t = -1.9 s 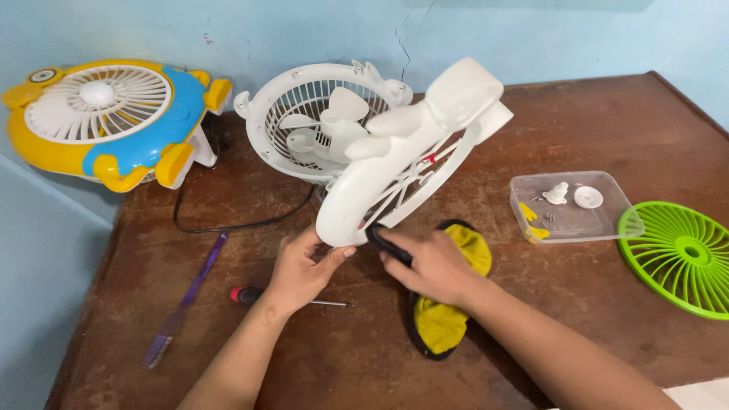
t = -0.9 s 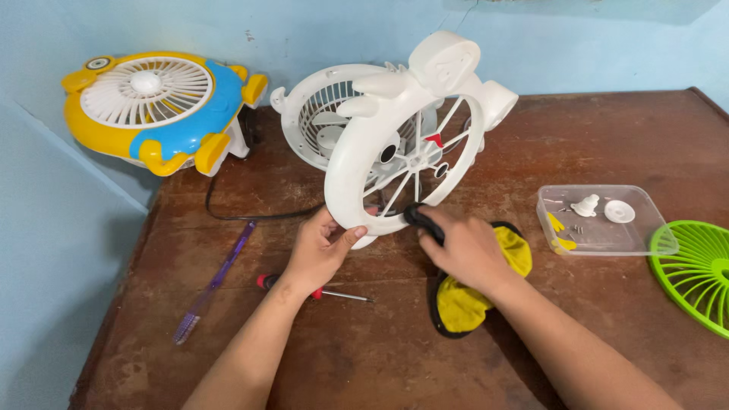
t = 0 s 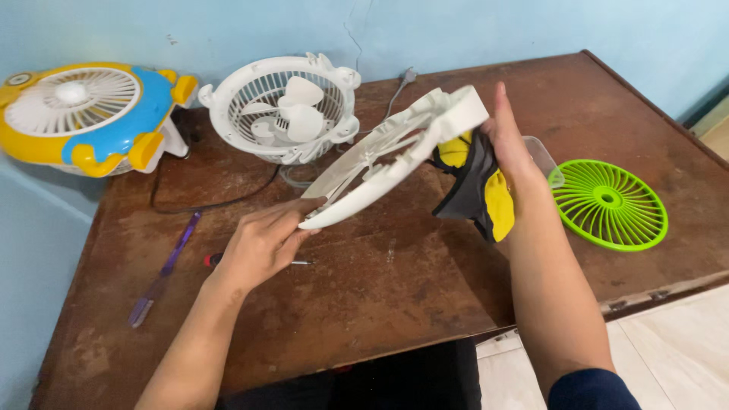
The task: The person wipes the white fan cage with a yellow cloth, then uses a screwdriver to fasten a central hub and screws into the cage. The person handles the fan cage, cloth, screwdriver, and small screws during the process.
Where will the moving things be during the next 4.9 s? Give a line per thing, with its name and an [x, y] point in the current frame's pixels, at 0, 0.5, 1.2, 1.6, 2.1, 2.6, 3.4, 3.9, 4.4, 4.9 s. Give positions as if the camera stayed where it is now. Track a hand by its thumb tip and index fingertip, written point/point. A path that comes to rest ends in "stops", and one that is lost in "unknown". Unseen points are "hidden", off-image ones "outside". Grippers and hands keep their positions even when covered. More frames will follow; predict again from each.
white fan cage with cartoon face: [387, 157] [329, 221] [231, 249] [183, 256] [277, 162] [338, 156] [323, 155] [310, 151] [308, 155] [308, 161]
yellow and black cloth: [476, 184] [461, 228] [378, 289] [372, 286] [402, 217] [388, 229] [372, 225] [364, 220] [351, 239] [360, 239]
left hand: [311, 230]/[304, 219] [253, 296]/[256, 290] [98, 309]/[105, 265] [98, 327]/[48, 283] [160, 188]/[135, 149] [241, 152]/[241, 121] [243, 159]/[237, 126] [221, 159]/[214, 130] [216, 159]/[215, 130] [212, 161]/[217, 135]
right hand: [500, 90]/[448, 115] [408, 154]/[407, 158] [325, 231]/[326, 243] [325, 244]/[324, 250] [390, 181]/[396, 167] [349, 196]/[338, 166] [334, 191]/[335, 162] [311, 222]/[298, 189] [345, 208]/[328, 196] [328, 249]/[307, 239]

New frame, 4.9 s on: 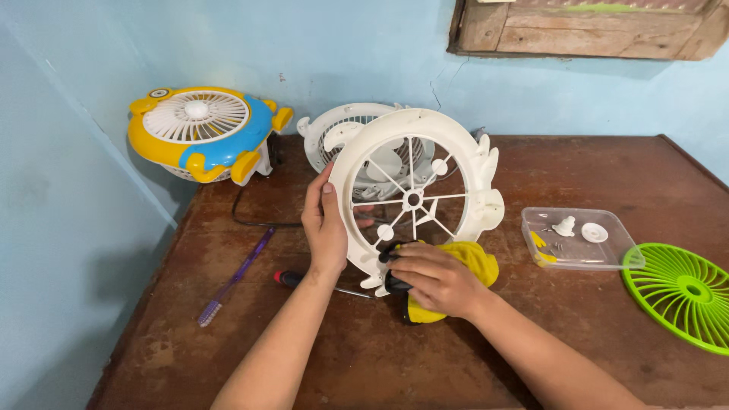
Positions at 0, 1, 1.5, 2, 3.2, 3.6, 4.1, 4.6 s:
white fan cage with cartoon face: [410, 198] [393, 210] [411, 234] [392, 212] [390, 203] [401, 204] [395, 202] [395, 202]
yellow and black cloth: [447, 279] [408, 214] [426, 230] [420, 191] [402, 278] [459, 249] [441, 270] [490, 278]
left hand: [329, 186]/[334, 164] [329, 172]/[338, 157] [325, 180]/[353, 172] [327, 177]/[335, 159] [312, 179]/[319, 162] [320, 185]/[325, 165] [313, 183]/[317, 165] [305, 187]/[312, 171]
right hand: [411, 283]/[396, 270] [394, 149]/[399, 134] [352, 258]/[345, 247] [405, 193]/[436, 160] [411, 303]/[385, 283] [460, 259]/[454, 245] [454, 284]/[443, 267] [487, 248]/[487, 226]

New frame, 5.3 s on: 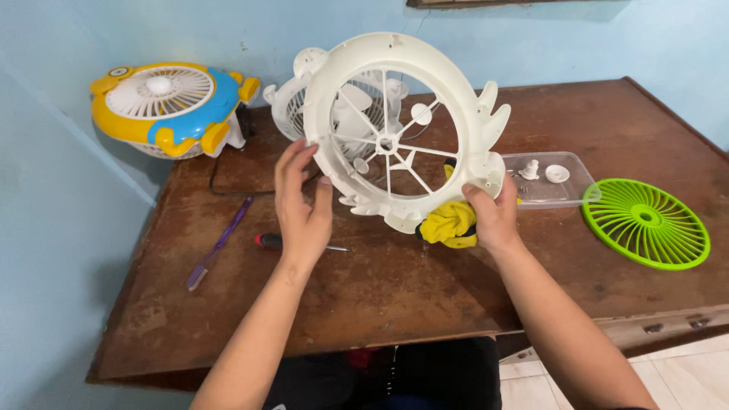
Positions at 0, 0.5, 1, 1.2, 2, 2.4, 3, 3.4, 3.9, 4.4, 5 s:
white fan cage with cartoon face: [391, 137] [293, 180] [303, 183] [307, 172] [372, 158] [362, 161] [357, 155] [358, 161] [351, 164] stops
yellow and black cloth: [449, 223] [356, 247] [314, 268] [327, 265] [430, 245] [428, 242] [424, 240] [426, 242] [417, 253] [415, 224] [415, 230]
left hand: [324, 180]/[314, 146] [290, 207]/[252, 161] [197, 234]/[201, 199] [197, 225]/[204, 196] [277, 161]/[298, 153] [276, 159]/[281, 145] [287, 155]/[277, 139] [290, 167]/[276, 149] [291, 172]/[267, 147] [292, 175]/[269, 149] [289, 174]/[263, 149]
right hand: [466, 186]/[468, 165] [327, 290]/[338, 239] [294, 312]/[270, 293] [314, 315]/[277, 297] [428, 246]/[413, 223] [418, 235]/[412, 213] [414, 236]/[413, 209] [414, 239]/[410, 209] [409, 247]/[399, 218] [400, 217]/[399, 200] [404, 239]/[398, 213]

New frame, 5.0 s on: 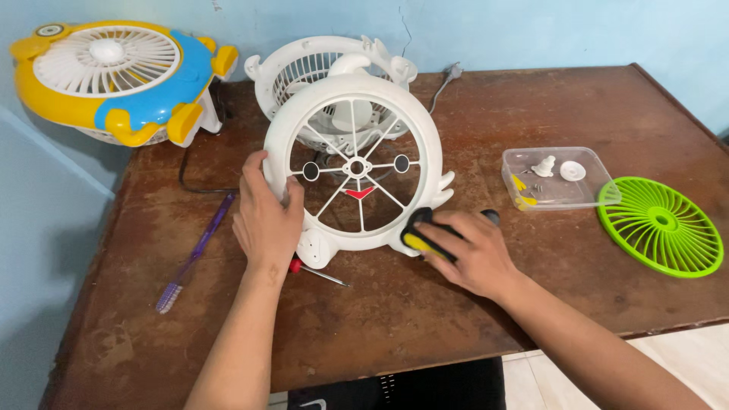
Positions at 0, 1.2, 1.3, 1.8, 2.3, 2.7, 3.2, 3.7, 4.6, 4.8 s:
yellow and black cloth: [431, 235] [441, 233] [445, 242] [436, 241] [444, 248] [501, 238] [533, 253] [542, 198] [543, 204] [475, 207]
small white plastic hub: [543, 167] [543, 167] [543, 167] [543, 167] [543, 167] [543, 167] [543, 167] [543, 167] [549, 165] [539, 145]
left hand: [293, 181]/[262, 152] [383, 244]/[391, 216] [380, 240]/[389, 214] [379, 241]/[387, 216] [383, 237]/[398, 213] [397, 246]/[410, 201] [543, 277]/[545, 207] [533, 191]/[548, 170] [536, 182]/[552, 159] [470, 184]/[478, 154]
right hand: [430, 257]/[424, 228] [433, 256]/[432, 228] [434, 258]/[435, 235] [433, 260]/[426, 231] [441, 266]/[433, 240] [487, 230]/[515, 217] [527, 219]/[536, 221] [584, 165]/[584, 148] [555, 162]/[562, 153] [547, 152]/[554, 134]

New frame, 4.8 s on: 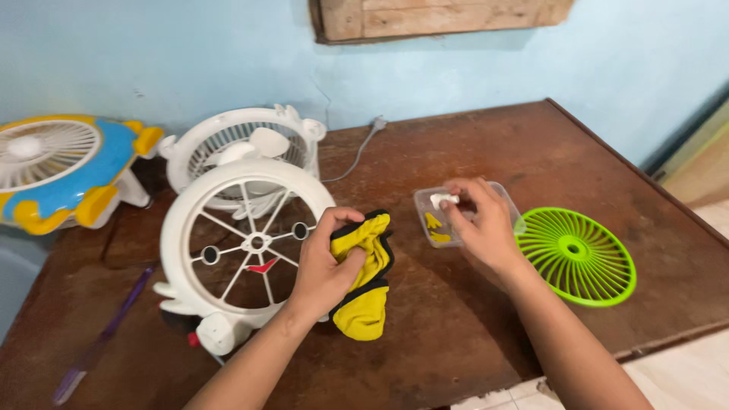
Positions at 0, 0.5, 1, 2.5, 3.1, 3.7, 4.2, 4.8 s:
yellow and black cloth: [362, 273] [285, 310] [275, 298] [286, 317] [271, 314] [268, 322] [245, 311] [118, 366]
small white plastic hub: [442, 200] [332, 231] [344, 235] [332, 276] [332, 278] [322, 270] [330, 254] [319, 270]
left hand: [358, 250]/[360, 222] [292, 281]/[296, 258] [296, 291]/[296, 264] [308, 293]/[301, 269] [287, 297]/[286, 275] [290, 280]/[284, 264] [259, 263]/[254, 250] [133, 305]/[129, 291]
right hand: [445, 208]/[449, 191] [329, 243]/[324, 234] [354, 230]/[345, 230] [322, 287]/[327, 267] [332, 273]/[341, 255] [324, 281]/[331, 257] [338, 259]/[340, 237] [315, 285]/[310, 260]

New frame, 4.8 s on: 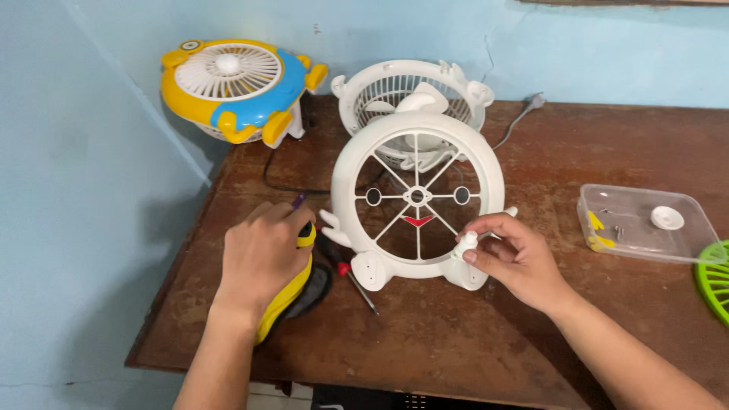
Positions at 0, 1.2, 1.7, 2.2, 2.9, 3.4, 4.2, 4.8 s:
yellow and black cloth: [293, 285] [259, 280] stops
small white plastic hub: [467, 244] [419, 199] [415, 199] stops
left hand: [308, 235]/[308, 221] [400, 220]/[413, 192] [403, 209]/[410, 190] [407, 212]/[409, 185] [403, 206]/[407, 194] [408, 210]/[415, 196] [401, 210]/[408, 186] [401, 209]/[408, 184]
right hand: [470, 258]/[468, 231] [419, 218]/[420, 187] [419, 215]/[422, 189] [430, 213]/[427, 209] [418, 212]/[419, 192] [425, 214]/[424, 195] [418, 215]/[421, 196] [418, 214]/[419, 195]

